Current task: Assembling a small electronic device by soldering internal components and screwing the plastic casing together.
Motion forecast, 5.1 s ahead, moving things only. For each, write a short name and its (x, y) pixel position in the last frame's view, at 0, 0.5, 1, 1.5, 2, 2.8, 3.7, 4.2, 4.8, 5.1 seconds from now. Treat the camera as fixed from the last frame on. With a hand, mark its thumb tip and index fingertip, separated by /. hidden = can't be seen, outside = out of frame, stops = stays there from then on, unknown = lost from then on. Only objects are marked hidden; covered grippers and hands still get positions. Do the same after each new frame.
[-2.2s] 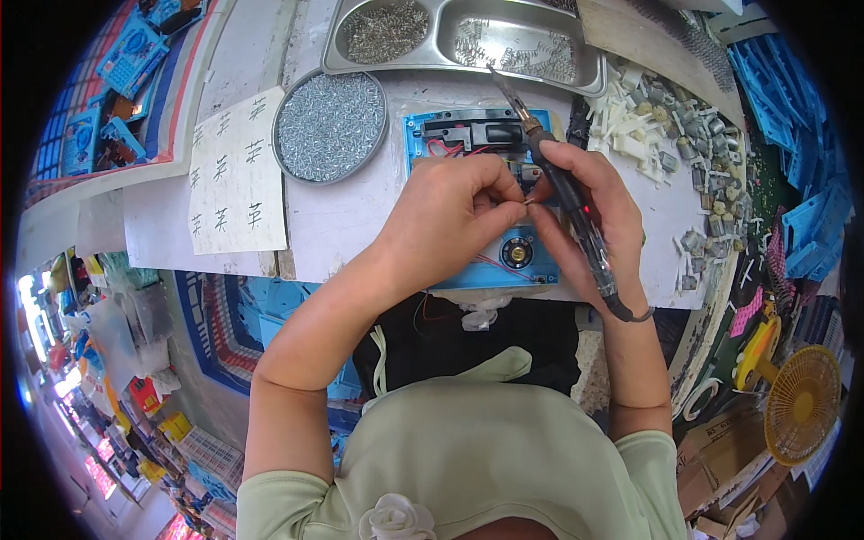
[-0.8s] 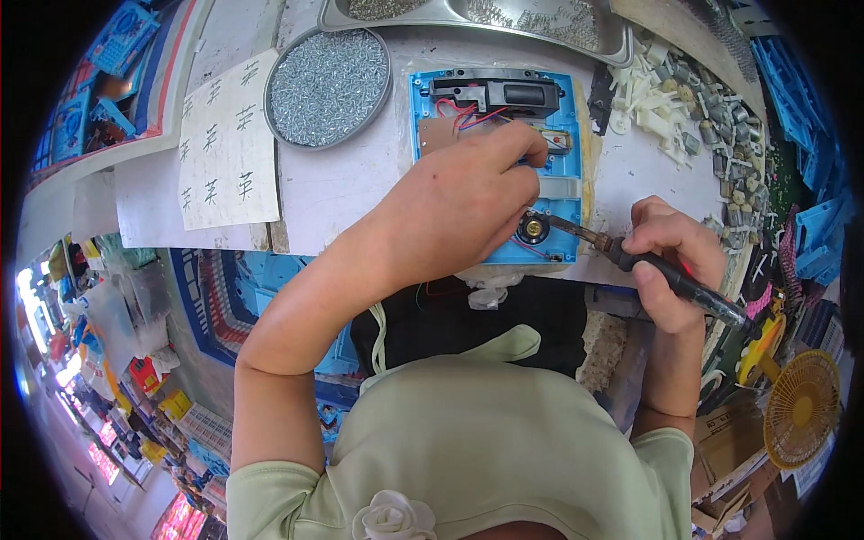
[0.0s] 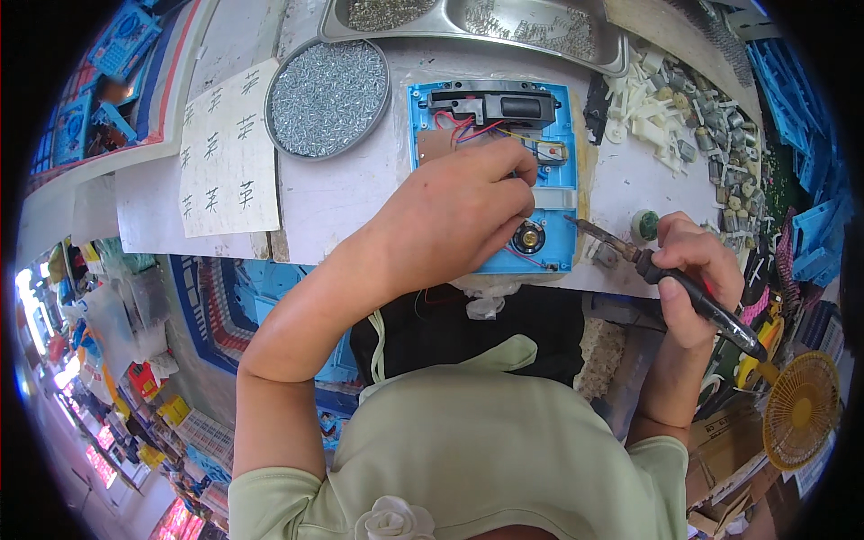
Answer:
black soldering iron: (668, 279) (678, 280) (658, 283) (650, 281) (685, 301) (671, 305) (668, 301) (675, 306) (663, 299) (665, 298)
right hand: (658, 286)/(662, 254) (660, 286)/(664, 251) (637, 291)/(638, 260) (629, 287)/(630, 257) (667, 303)/(673, 268) (638, 295)/(641, 265) (636, 294)/(640, 261) (640, 299)/(647, 266) (631, 294)/(635, 264) (631, 294)/(637, 264)

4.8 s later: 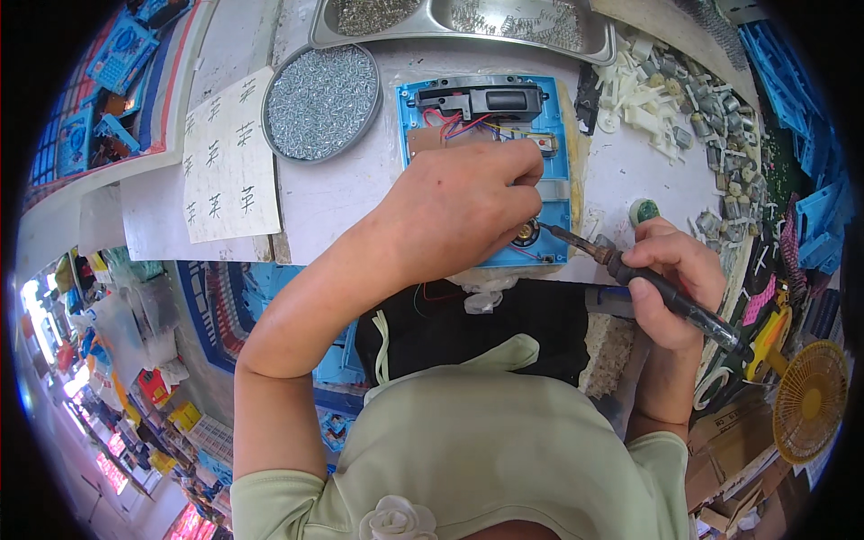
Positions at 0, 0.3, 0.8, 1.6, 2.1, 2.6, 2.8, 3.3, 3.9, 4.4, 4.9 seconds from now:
black soldering iron: (648, 279) (649, 279) (645, 277) (648, 276) (666, 281) (703, 297) (793, 364) (798, 338) (795, 275) stops
left hand: (511, 219)/(521, 210) (509, 220)/(518, 211) (510, 219)/(517, 210) (513, 223)/(520, 211) (517, 221)/(521, 212) (511, 221)/(521, 212) (495, 220)/(506, 212) (489, 215)/(500, 208) (474, 219)/(503, 202) (493, 182)/(512, 163) (518, 174)/(533, 145)
right hand: (629, 284)/(631, 253) (629, 284)/(634, 253) (624, 282)/(628, 250) (630, 282)/(632, 251) (643, 283)/(647, 251) (692, 305)/(702, 267) (792, 367)/(798, 354) (797, 306)/(800, 301) (538, 247)/(553, 227) (553, 193)/(570, 184) (558, 141)/(582, 153)

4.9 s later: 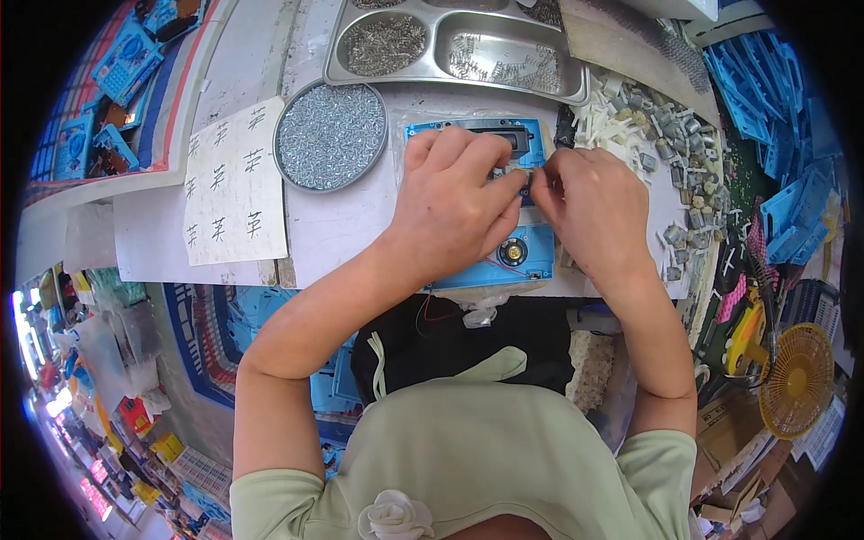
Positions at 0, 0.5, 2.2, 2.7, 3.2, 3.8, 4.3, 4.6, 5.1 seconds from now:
blue plastic back cover: hidden hidden hidden (459, 88) (494, 192) (474, 202) stops
left hand: (507, 204)/(519, 178) (502, 204)/(516, 180) (512, 160)/(531, 131) (464, 161)/(458, 102) (467, 231)/(424, 140) (445, 246)/(397, 180) (439, 291)/(404, 181) (434, 297)/(410, 186) (324, 151)/(315, 144)
right hand: (540, 174)/(560, 183) (534, 178)/(544, 170) unknown

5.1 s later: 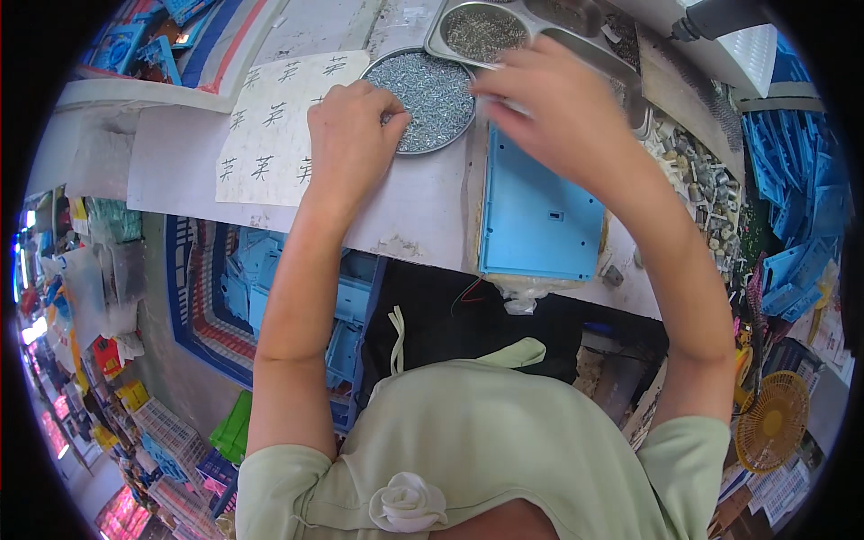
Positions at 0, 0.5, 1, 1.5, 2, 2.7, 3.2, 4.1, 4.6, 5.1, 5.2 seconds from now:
grey electric screwdriver: (729, 16) (729, 16) (729, 16) (729, 16) hidden hidden hidden (780, 299) (788, 328) (773, 342) (751, 334)
small silver screw: hidden hidden hidden hidden hidden hidden hidden (549, 254) (556, 268) (638, 268) (626, 275)
left hand: (401, 115)/(393, 107) (388, 102)/(381, 99) (467, 155)/(452, 161) (505, 147)/(487, 145) (426, 108)/(412, 99) (565, 246)/(574, 233) (533, 219)/(553, 179) (540, 252)/(545, 240) (555, 272)/(555, 261) (527, 246)/(515, 237) (537, 244)/(526, 234)
right hand: (495, 108)/(489, 90) (471, 65)/(476, 58) (603, 142)/(603, 136) (618, 162)/(616, 153) (605, 210)/(611, 207) (636, 230)/(641, 219) (655, 224)/(660, 217) (789, 376)/(799, 301) (768, 423)/(783, 350) (748, 385)/(749, 325) (710, 367)/(713, 313)

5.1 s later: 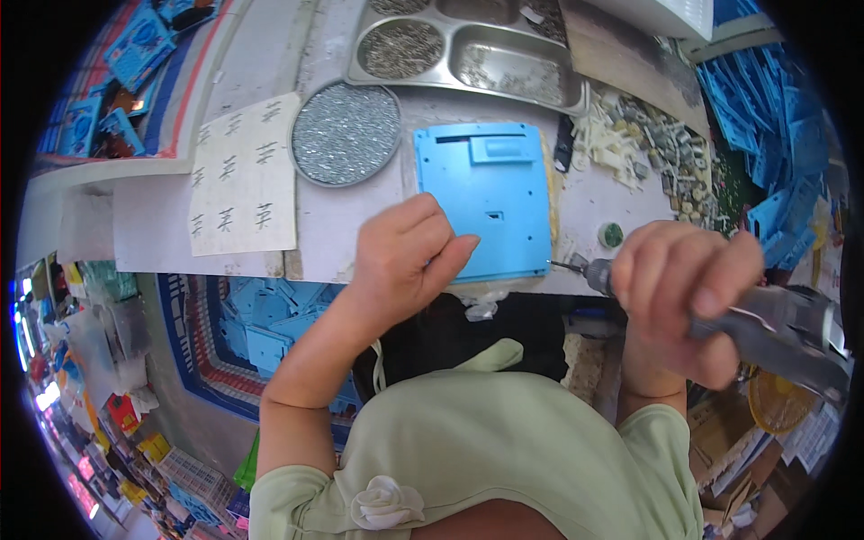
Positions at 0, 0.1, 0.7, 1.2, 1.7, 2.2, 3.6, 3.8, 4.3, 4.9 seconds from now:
grey electric screwdriver: (729, 321) (696, 313) (658, 289) (618, 168) (620, 83) (633, 96) (484, 36) (466, 54) (457, 91) (382, 186)
left hand: (468, 252)/(451, 247) (479, 248)/(462, 242) (495, 246)/(479, 240) (496, 251)/(487, 240) (493, 253)/(484, 245) (492, 248)/(490, 231) (356, 148)/(349, 144) (356, 146)/(349, 146) (395, 190)/(385, 181) (420, 222)/(412, 210)
right hand: (708, 373)/(704, 300) (663, 353)/(662, 291) (594, 331)/(614, 299) (591, 228)/(605, 208) (586, 88)/(595, 89) (720, 194)/(659, 102) (447, 56)/(416, 49) (406, 76)/(419, 80) (395, 123)/(432, 108) (424, 233)/(397, 171)

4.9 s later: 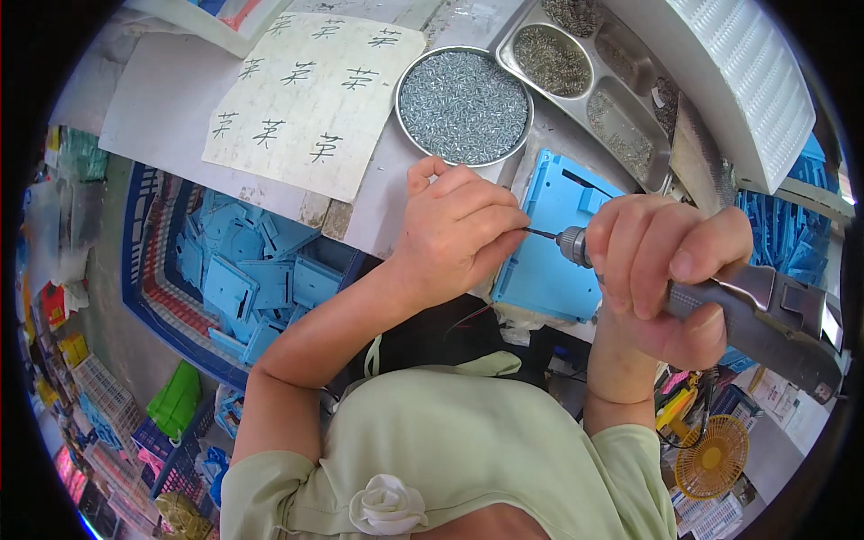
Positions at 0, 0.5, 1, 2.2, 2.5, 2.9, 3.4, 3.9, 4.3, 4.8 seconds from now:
blue plastic back cover: (562, 238) (562, 238) (562, 238) (562, 238) (562, 238) (562, 238) (175, 170) hidden hidden hidden
grey electric screwdriver: (722, 300) (689, 330) (682, 361) (739, 388) (749, 331) (727, 367) (755, 348) (776, 317) (786, 309) (818, 232)
left hand: (510, 235)/(521, 224) (470, 220)/(467, 217) (493, 268)/(501, 261) (552, 281)/(585, 264) (539, 280)/(572, 261) (544, 280)/(576, 260) (141, 218)/(132, 210) (183, 197)/(169, 180) outside outside
right hand: (713, 334)/(688, 264) (629, 343)/(628, 282) (630, 404)/(624, 324) (723, 401)/(734, 351) (728, 306)/(726, 269) (695, 346)/(685, 317) (765, 363)/(766, 333) (765, 308)/(757, 265) (766, 309)/(755, 262) (748, 332)/(766, 305)

